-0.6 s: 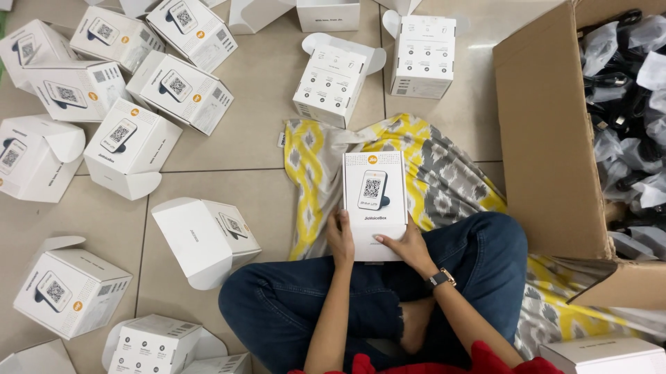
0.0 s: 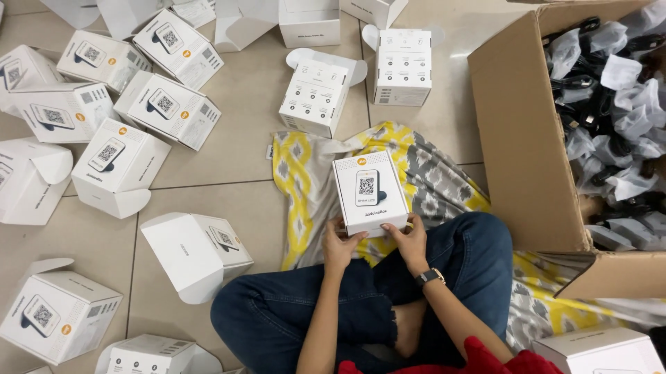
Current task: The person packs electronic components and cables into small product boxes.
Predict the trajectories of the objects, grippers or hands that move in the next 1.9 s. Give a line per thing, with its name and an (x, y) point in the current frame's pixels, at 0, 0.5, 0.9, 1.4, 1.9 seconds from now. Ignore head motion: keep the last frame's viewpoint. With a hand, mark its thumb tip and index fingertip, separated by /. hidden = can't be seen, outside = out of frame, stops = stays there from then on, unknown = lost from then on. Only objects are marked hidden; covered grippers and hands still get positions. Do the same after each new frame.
white product box with QR code picture: (369, 193) (369, 194) (363, 202) (522, 220) outside
left hand: (366, 232)/(343, 218) (360, 236)/(344, 221) (346, 225)/(337, 226) (483, 262)/(459, 219) outside/(583, 326)
right hand: (386, 224)/(401, 217) (384, 230)/(402, 220) (379, 230)/(397, 220) (536, 270)/(545, 251) outside

